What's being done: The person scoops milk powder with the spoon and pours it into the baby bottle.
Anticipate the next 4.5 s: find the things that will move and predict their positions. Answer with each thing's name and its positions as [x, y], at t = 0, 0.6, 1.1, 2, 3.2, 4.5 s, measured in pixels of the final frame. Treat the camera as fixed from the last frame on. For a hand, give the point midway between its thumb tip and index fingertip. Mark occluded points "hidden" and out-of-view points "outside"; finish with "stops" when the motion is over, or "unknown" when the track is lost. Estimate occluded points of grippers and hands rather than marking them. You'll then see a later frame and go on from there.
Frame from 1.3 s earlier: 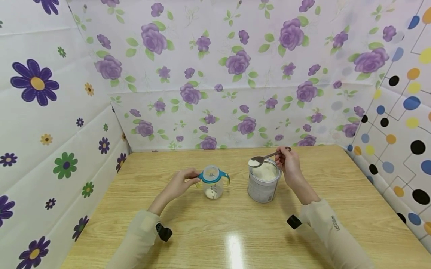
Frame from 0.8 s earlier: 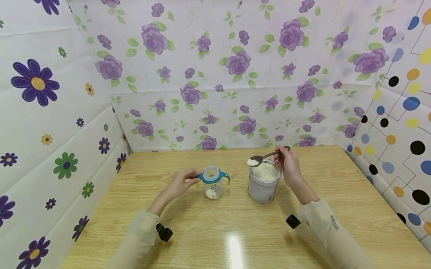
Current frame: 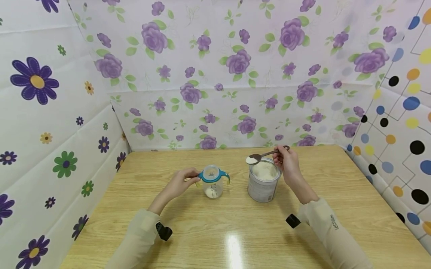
brown wooden spoon: [263, 155] [262, 155] [260, 155] [256, 155] [251, 155] [244, 156]
right hand: [273, 146] [271, 146] [269, 147] [264, 148] [259, 148] [251, 149]

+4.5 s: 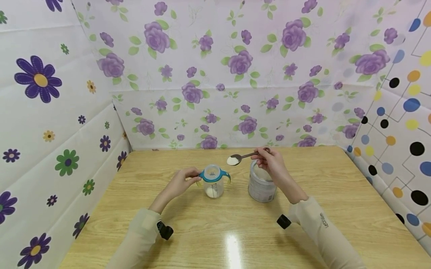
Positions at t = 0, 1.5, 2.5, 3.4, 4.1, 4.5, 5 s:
brown wooden spoon: [245, 156] [235, 158] [226, 161] [222, 164] [226, 161] [231, 159] [233, 158]
right hand: [253, 149] [242, 150] [229, 156] [226, 161] [232, 155] [238, 152] [241, 151]

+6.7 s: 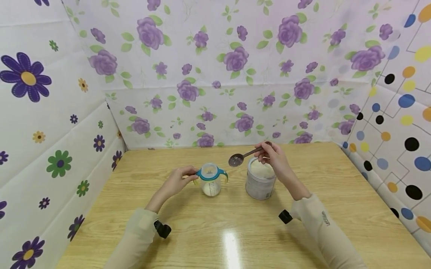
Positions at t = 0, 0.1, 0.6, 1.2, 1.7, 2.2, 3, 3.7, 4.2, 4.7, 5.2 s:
brown wooden spoon: [248, 154] [248, 154] [252, 154] [253, 154] [258, 154] [260, 154] [264, 154] [267, 156] [268, 159] [266, 165] [264, 164]
right hand: [255, 144] [256, 144] [259, 144] [262, 144] [265, 143] [268, 143] [271, 143] [269, 144] [266, 149] stops

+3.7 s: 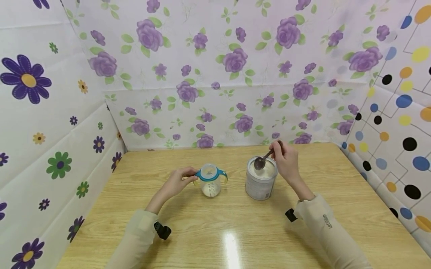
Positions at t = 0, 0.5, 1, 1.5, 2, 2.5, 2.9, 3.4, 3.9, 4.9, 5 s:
brown wooden spoon: [266, 156] [267, 159] [265, 165] [263, 165] [266, 162] [270, 159] [269, 157] [267, 157] [265, 156] [261, 154] [261, 154]
right hand: [268, 145] [265, 149] [263, 153] [265, 151] [271, 149] [277, 148] [277, 148] [276, 147] [274, 147] [270, 146] [270, 146]

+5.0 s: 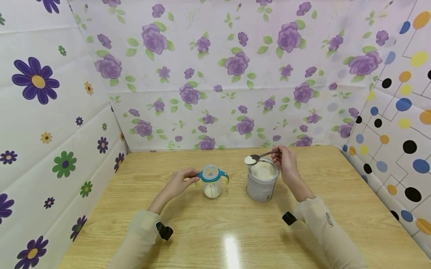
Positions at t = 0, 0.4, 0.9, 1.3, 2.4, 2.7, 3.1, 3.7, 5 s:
brown wooden spoon: [263, 155] [260, 154] [258, 154] [255, 153] [251, 153] [251, 153] [250, 153] [248, 153] [240, 157]
right hand: [271, 148] [269, 146] [267, 147] [264, 147] [260, 146] [259, 146] [258, 146] [256, 146] [248, 149]

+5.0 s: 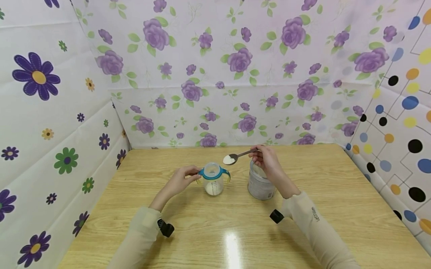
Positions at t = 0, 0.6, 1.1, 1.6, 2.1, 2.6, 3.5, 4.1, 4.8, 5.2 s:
brown wooden spoon: [242, 155] [239, 156] [236, 156] [233, 157] [227, 159] [224, 160] [218, 166] [222, 163] [225, 160] [227, 158]
right hand: [250, 147] [248, 148] [245, 148] [240, 148] [234, 150] [227, 153] [222, 165] [225, 160] [231, 154] [234, 151]

